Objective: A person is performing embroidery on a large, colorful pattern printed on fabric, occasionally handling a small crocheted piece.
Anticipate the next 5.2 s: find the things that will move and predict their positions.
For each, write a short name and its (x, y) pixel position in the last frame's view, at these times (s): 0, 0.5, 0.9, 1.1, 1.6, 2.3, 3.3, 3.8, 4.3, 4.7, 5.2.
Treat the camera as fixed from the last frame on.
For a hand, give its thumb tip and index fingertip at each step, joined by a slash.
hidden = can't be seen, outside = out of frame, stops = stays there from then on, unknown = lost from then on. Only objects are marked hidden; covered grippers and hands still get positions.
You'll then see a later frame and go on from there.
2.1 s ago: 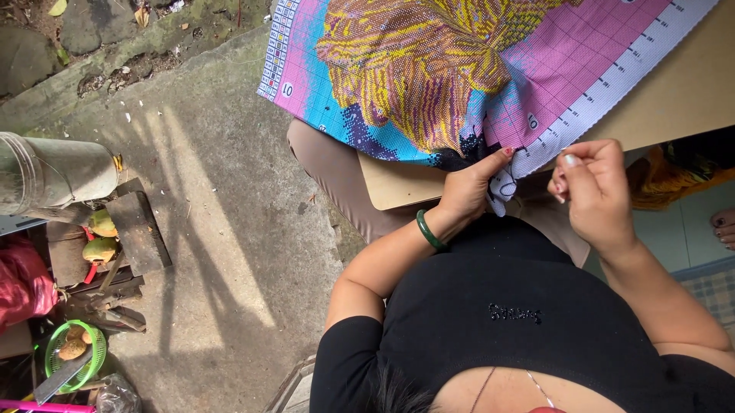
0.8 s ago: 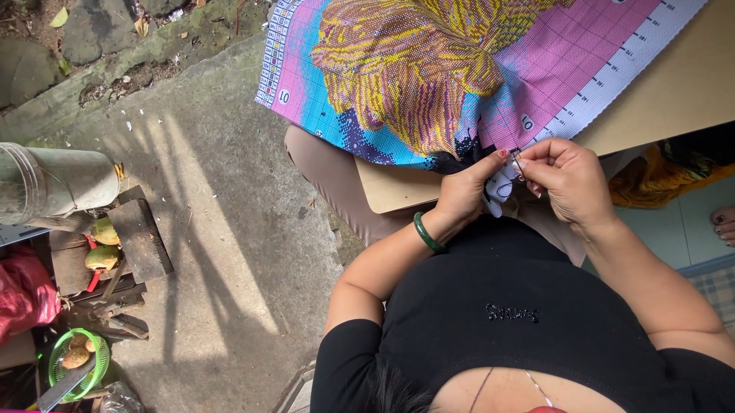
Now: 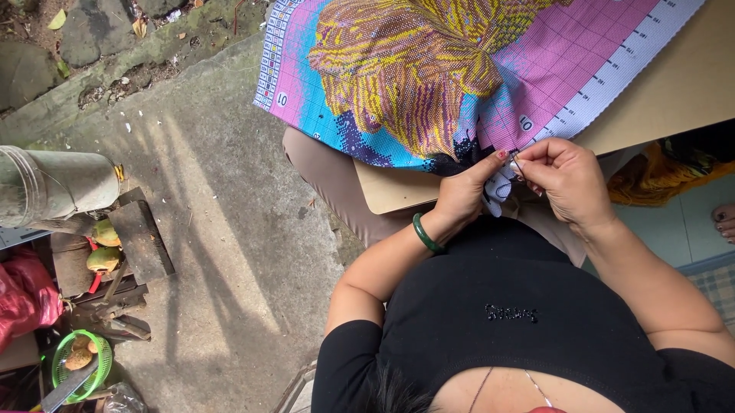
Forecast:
needle with black thread: (516, 163) (515, 161) (515, 161) (511, 161) (504, 158) (506, 155) hidden hidden hidden (509, 158) (540, 158)
left hand: (499, 155)/(503, 156) (499, 156)/(504, 155) (500, 157)/(505, 155) (495, 153)/(499, 152) (498, 159)/(486, 152) (502, 153)/(493, 152) (509, 159)/(493, 154) (502, 164)/(490, 156) (492, 158)/(487, 160) (490, 158)/(495, 154) (492, 158)/(493, 156)
right hand: (521, 166)/(518, 160) (521, 165)/(517, 160) (520, 163)/(518, 161) (517, 167)/(514, 162) (506, 158)/(510, 163) (508, 154)/(524, 153) (654, 112)/(660, 105) unknown

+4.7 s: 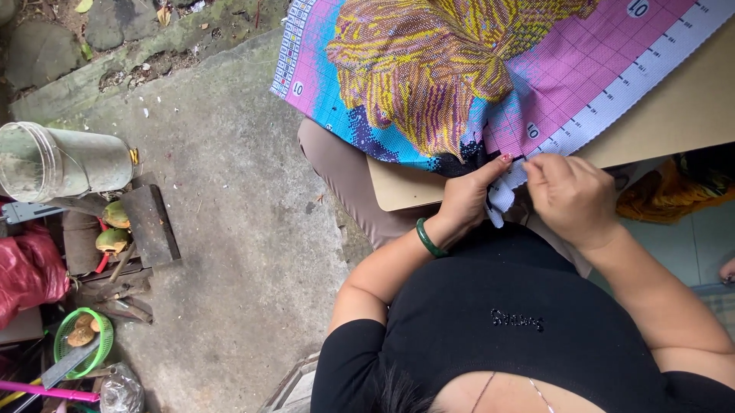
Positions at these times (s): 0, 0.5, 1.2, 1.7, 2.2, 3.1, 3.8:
needle with black thread: (524, 162) (555, 163) (524, 166) (525, 164) (519, 165) (517, 165) (519, 159)
right hand: (535, 161)/(537, 162) (565, 171)/(561, 161) (531, 176)/(528, 170) (532, 174)/(529, 169) (521, 168)/(525, 164) (519, 162)/(524, 166) (520, 156)/(535, 153)

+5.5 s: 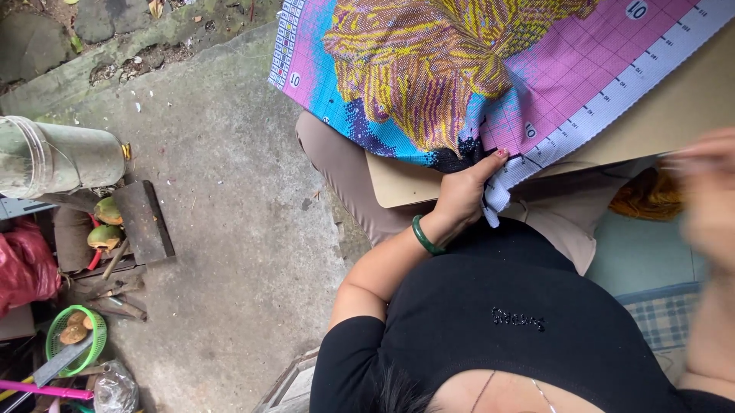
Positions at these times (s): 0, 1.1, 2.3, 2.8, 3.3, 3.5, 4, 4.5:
left hand: (506, 156)/(501, 149) (498, 158)/(506, 157) (501, 158)/(507, 158) (508, 156)/(513, 154) (504, 153)/(510, 156) (504, 153)/(509, 156) (504, 153)/(509, 154) (509, 163)/(518, 165)

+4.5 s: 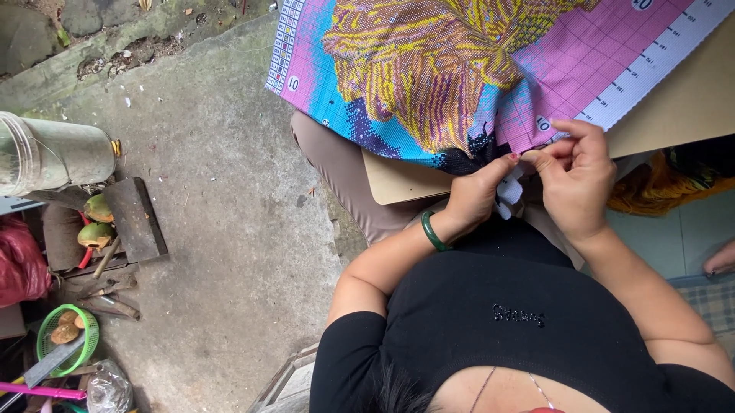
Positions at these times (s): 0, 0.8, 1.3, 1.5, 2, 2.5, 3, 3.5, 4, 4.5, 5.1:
colorful printed embroidery fabric: (478, 73) (475, 81) (473, 81) (475, 79) (477, 81) (476, 81) (470, 82) (471, 81) (484, 75) (475, 60) (482, 47)
needle with black thread: (519, 156) (527, 168) (531, 174) (532, 176) (521, 166) (521, 165) (515, 162) (514, 161) (519, 163) (505, 167) (508, 166)
left hand: (510, 158)/(518, 161) (529, 150)/(509, 149) (518, 154)/(506, 163) (506, 162)/(508, 156) (507, 163)/(509, 155) (509, 164)/(511, 157) (508, 153)/(502, 151) (510, 158)/(495, 149) (504, 170)/(501, 186) (489, 177)/(493, 170) (491, 179)/(495, 172)

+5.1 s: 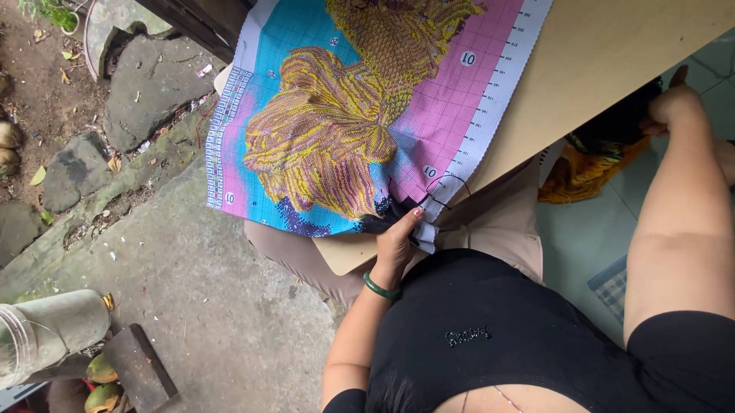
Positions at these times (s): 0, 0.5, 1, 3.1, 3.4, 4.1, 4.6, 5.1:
colorful printed embroidery fabric: (367, 118) (373, 125) (373, 144) (371, 144) (374, 145) (370, 146) (375, 148) (369, 147)
left hand: (417, 214)/(420, 207) (424, 213)/(426, 207) (425, 209)/(427, 204) (423, 199)/(427, 202) (422, 202)/(428, 197) (419, 203)/(424, 197) (422, 204)/(428, 201) (422, 192)/(413, 189)
right hand: (658, 115)/(697, 74) (582, 158)/(591, 172) (436, 193)/(425, 172) (523, 182)/(516, 183) (445, 214)/(438, 210) (442, 203)/(437, 201) (446, 201)/(442, 199) (429, 198)/(432, 198)

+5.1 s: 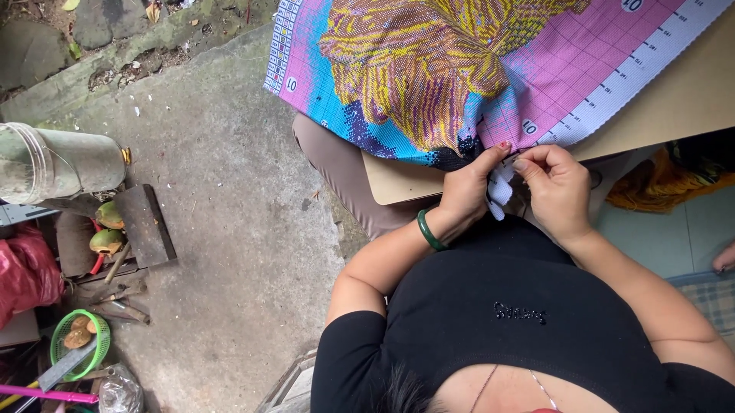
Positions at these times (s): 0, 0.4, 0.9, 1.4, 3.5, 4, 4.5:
colorful printed embroidery fabric: (469, 78) (468, 79) (476, 66) (472, 63) (475, 82) stops
needle with black thread: (513, 157) (513, 157) (515, 154) (507, 157) hidden (527, 170) (521, 167)
left hand: (512, 148)/(498, 143) (509, 148)/(497, 143) (506, 152)/(497, 158) (491, 164)/(497, 161) (524, 155)/(509, 154) (510, 164)/(511, 161) (509, 164)/(511, 158)
right hand: (514, 158)/(517, 160) (514, 155)/(517, 162) (523, 160)/(553, 149) outside unknown

